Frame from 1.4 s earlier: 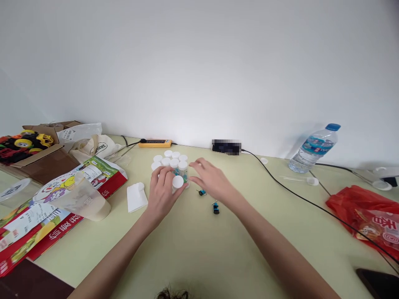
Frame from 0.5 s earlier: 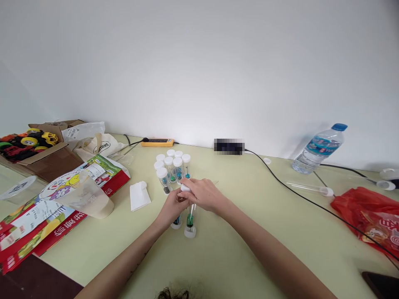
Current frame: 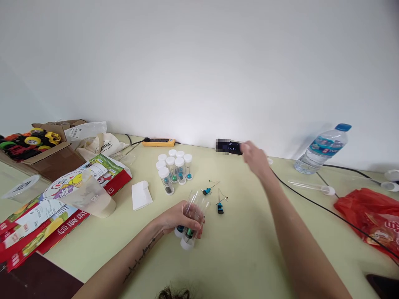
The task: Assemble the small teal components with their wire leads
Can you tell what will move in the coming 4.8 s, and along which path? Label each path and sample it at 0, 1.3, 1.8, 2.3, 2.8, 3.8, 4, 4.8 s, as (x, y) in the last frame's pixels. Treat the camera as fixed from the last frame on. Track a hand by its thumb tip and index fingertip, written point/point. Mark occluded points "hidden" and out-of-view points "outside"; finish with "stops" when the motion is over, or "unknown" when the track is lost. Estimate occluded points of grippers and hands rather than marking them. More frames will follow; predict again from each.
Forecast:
pair of clear tubes with white caps: (193, 220) (190, 212) (197, 215) (195, 221) (184, 217) (197, 197) (201, 196) hidden
green component with wire leads: (189, 234) (204, 201) (211, 196) stops
teal component with wire leads: (180, 228) (182, 215) (209, 205) (209, 199) (208, 192) stops
left hand: (200, 227)/(203, 221) (199, 204)/(204, 212) (202, 204)/(210, 214) (206, 226)/(205, 221) (188, 215)/(189, 204) (181, 202)/(194, 189) (194, 202)/(202, 186) (220, 224)/(217, 195)
right hand: (242, 150)/(241, 155) (216, 186)/(216, 193) (222, 183)/(225, 187) (208, 207)/(199, 214) (223, 179)/(222, 185) (205, 198)/(201, 196) (208, 195)/(203, 195) (294, 172)/(292, 170)

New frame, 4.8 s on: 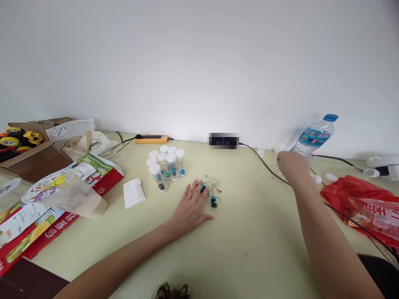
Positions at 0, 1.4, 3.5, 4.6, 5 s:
bunch of clear tubes with white caps: (173, 165) (172, 165) hidden (196, 205) (193, 200)
left hand: (213, 217)/(210, 189) (169, 185)/(172, 176) unknown
right hand: (284, 164)/(282, 161) (170, 164)/(172, 157) (201, 202)/(195, 210) (202, 221)/(196, 219) (206, 208)/(197, 202)

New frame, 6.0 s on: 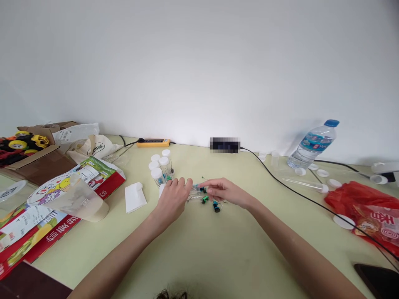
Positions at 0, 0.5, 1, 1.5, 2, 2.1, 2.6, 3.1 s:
bunch of clear tubes with white caps: (190, 192) (183, 187) (177, 184) (190, 187) (192, 195) (189, 198) (174, 191) (193, 193)
left hand: (175, 195)/(188, 187) (188, 188)/(196, 182) (181, 187)/(192, 180) (179, 190)/(189, 181) (188, 206)/(194, 192) (188, 210)/(193, 194) (180, 193)/(191, 184) (183, 200)/(193, 188)
right hand: (208, 190)/(200, 188) (207, 190)/(198, 189) (216, 186)/(218, 192) (211, 188)/(207, 189) (205, 198)/(197, 199) (206, 191)/(202, 197) (218, 181)/(219, 188) (206, 191)/(202, 189)

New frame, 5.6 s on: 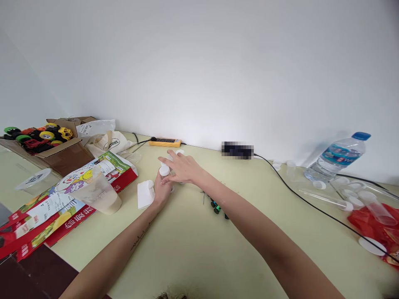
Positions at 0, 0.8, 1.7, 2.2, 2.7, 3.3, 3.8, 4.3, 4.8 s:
clear tube for green component: hidden (186, 194) (202, 205) (202, 206) (202, 212) (203, 208) (199, 205) (204, 215) (202, 218)
clear tube for black component: (165, 174) (172, 191) (182, 195) (183, 200) (187, 208) (187, 208) (182, 205) (187, 207) (184, 212)
pair of clear tubes with teal components: hidden (182, 198) (194, 202) (196, 197) (196, 204) (198, 204) (193, 199) (200, 208) (195, 206)
right hand: (162, 182)/(162, 160) (178, 186)/(185, 177) (207, 170)/(208, 179) (205, 173)/(206, 182) (205, 173)/(202, 180) (221, 164)/(221, 171) unknown

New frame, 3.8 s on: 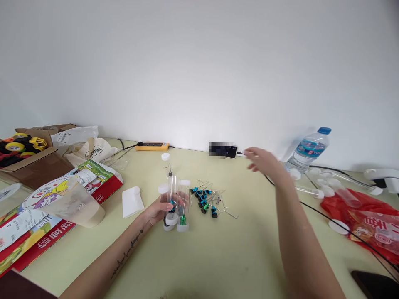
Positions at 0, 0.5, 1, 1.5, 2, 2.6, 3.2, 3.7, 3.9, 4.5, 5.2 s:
clear tube for green component: (184, 206) (189, 215) (186, 219) (190, 197) (192, 196) (184, 206) (204, 198) (208, 203) (203, 199) (191, 202) (197, 199)
clear tube for black component: (166, 208) (171, 210) (168, 214) (160, 195) (155, 189) (151, 193) stops
pair of clear tubes with teal components: (173, 200) (180, 208) (174, 207) (171, 193) (165, 184) stops
left hand: (173, 207)/(181, 204) (179, 217)/(186, 211) (169, 216)/(181, 212) (175, 202)/(178, 193) (172, 190)/(167, 179) (160, 199)/(157, 186) (214, 205)/(212, 205) (208, 195)/(218, 202) (204, 192)/(214, 199) (191, 192)/(199, 202) (187, 198)/(199, 191)

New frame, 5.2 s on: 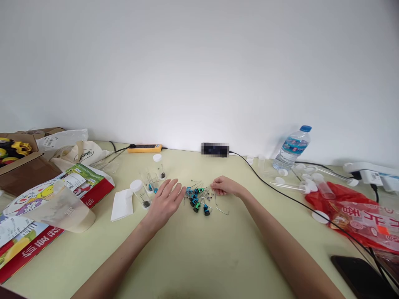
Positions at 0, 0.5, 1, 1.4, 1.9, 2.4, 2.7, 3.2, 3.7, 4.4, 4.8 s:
clear tube for black component: (141, 194) (141, 194) (141, 194) (141, 194) (139, 211) (152, 221) (158, 206) (138, 195) stops
clear tube for black component: (160, 167) (160, 167) (160, 167) (160, 167) (160, 167) (160, 167) (160, 167) (158, 168) (184, 207) (175, 211) (175, 217)
left hand: (177, 197)/(189, 190) (191, 203)/(190, 191) (128, 172)/(131, 166) (137, 181)/(139, 175) (153, 212)/(150, 206) (159, 208)/(162, 207) (161, 201)/(164, 198) (143, 192)/(141, 188) (192, 220)/(190, 213) (175, 200)/(184, 213) (184, 216)/(181, 216)
right hand: (211, 185)/(215, 191) (199, 185)/(193, 183) (324, 162)/(328, 162) (267, 148)/(270, 141) (136, 204)/(148, 194) (243, 163)/(245, 170) (269, 166)/(273, 159) (159, 164)/(154, 157) (189, 187)/(192, 192) (194, 200)/(188, 197) (197, 200)/(194, 207)

